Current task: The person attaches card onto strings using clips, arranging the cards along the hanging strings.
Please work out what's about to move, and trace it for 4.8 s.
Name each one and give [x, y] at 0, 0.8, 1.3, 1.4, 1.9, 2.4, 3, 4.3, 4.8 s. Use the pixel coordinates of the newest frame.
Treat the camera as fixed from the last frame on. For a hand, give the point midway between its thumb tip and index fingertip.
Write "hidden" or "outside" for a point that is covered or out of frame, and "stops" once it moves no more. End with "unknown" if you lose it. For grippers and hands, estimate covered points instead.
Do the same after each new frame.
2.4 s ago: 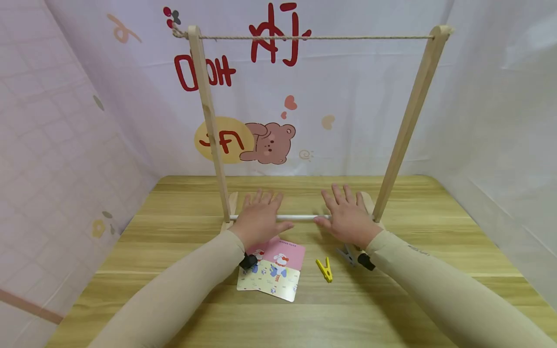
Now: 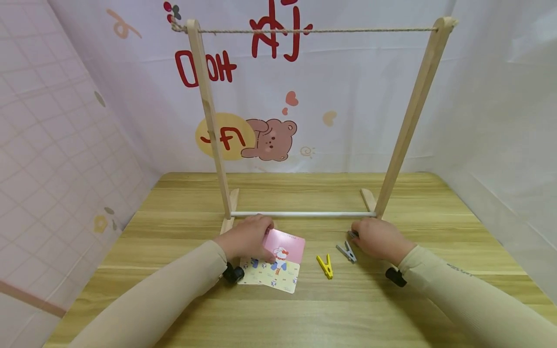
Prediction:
pink and yellow rabbit card: [281, 259] [281, 248] [280, 238] [279, 234] [278, 212] [272, 193] [268, 173] [261, 138] [259, 127]
gray clothespin: [353, 234] [352, 224] [353, 216] [353, 214] [349, 205] [341, 192] [332, 176] [298, 127] [292, 111]
left hand: [275, 247] [278, 228] [279, 227] [277, 223] [273, 202] [266, 183] [261, 164] [251, 126] [249, 115]
right hand: [358, 241] [356, 230] [353, 220] [353, 217] [347, 206] [340, 194] [334, 177] [305, 128] [299, 112]

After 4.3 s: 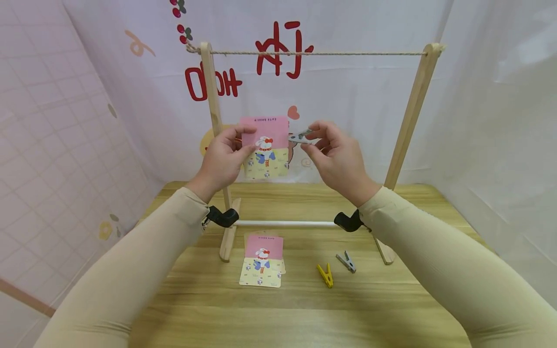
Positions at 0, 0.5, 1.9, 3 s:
pink and yellow rabbit card: [265, 148] [264, 138] [262, 118] [260, 102]
gray clothespin: [300, 138] [295, 124] [289, 98] [271, 51]
left hand: [256, 137] [255, 127] [252, 106] [251, 88]
right hand: [307, 139] [302, 125] [295, 98] [275, 48]

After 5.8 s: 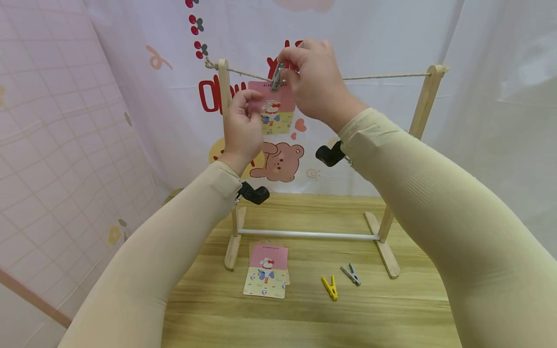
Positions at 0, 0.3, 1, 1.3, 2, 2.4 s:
right hand: [280, 70] [278, 71] [278, 68] [278, 65] [288, 71] [295, 82]

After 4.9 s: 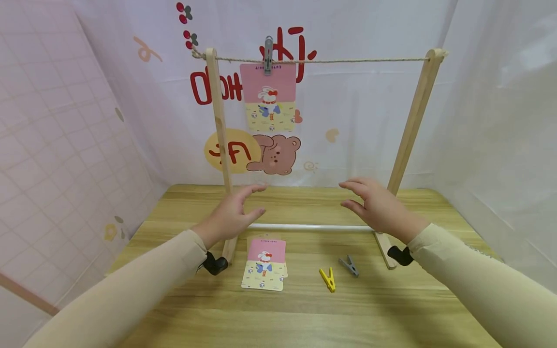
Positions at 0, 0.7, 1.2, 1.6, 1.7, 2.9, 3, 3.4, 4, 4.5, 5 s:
pink and yellow rabbit card: [265, 263] [265, 263] [265, 263] [266, 263] [265, 263] [267, 265] [268, 266] [274, 270] [276, 266] [278, 265] [280, 260]
left hand: [267, 199] [265, 240] [265, 254] [265, 259] [265, 260] [266, 257] [266, 257] [270, 260] [273, 261] [272, 262] [275, 253]
right hand: [343, 196] [346, 246] [349, 262] [349, 267] stops

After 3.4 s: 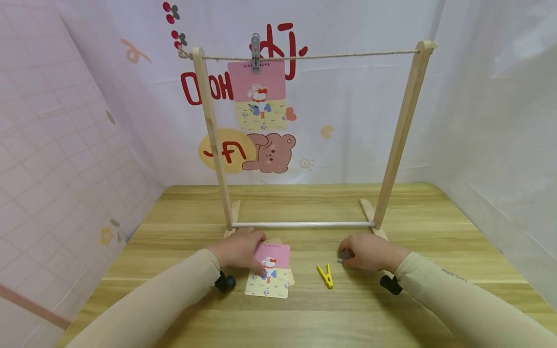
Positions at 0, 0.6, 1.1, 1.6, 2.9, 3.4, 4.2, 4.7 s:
pink and yellow rabbit card: [270, 270] [273, 266] [274, 264] [276, 259] [277, 242] [278, 240] [279, 234] [282, 229]
gray clothespin: [344, 256] [343, 255] [343, 255] [343, 255] [342, 239] [340, 235] [335, 230] [333, 223]
left hand: [267, 259] [270, 261] [269, 261] [272, 252] [277, 238] [277, 236] [278, 230] [280, 225]
right hand: [344, 263] [343, 263] [343, 263] [342, 263] [340, 244] [339, 240] [338, 233] [336, 227]

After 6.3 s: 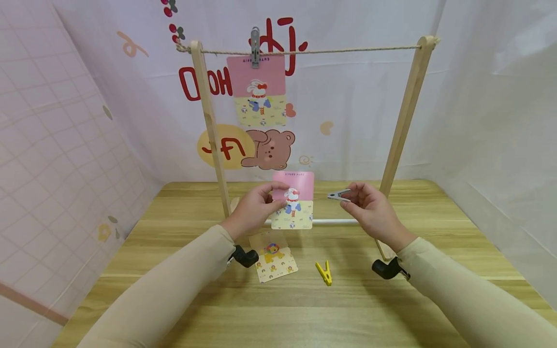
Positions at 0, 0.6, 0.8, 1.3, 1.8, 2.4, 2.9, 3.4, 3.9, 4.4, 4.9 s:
pink and yellow rabbit card: [292, 201] [297, 187] [297, 183] [300, 177] [302, 168] [305, 154] [308, 141] [308, 130] [308, 121] [311, 111] [311, 100]
gray clothespin: [339, 195] [342, 180] [342, 177] [343, 171] [344, 162] [346, 144] [351, 130] [350, 117] [351, 99] [350, 72] [343, 52]
left hand: [290, 196] [293, 182] [294, 178] [296, 172] [298, 163] [301, 148] [303, 138] [304, 126] [304, 116] [307, 106] [305, 97]
right hand: [346, 199] [350, 185] [350, 181] [352, 175] [353, 166] [356, 148] [359, 134] [359, 119] [357, 100] [358, 73] [349, 54]

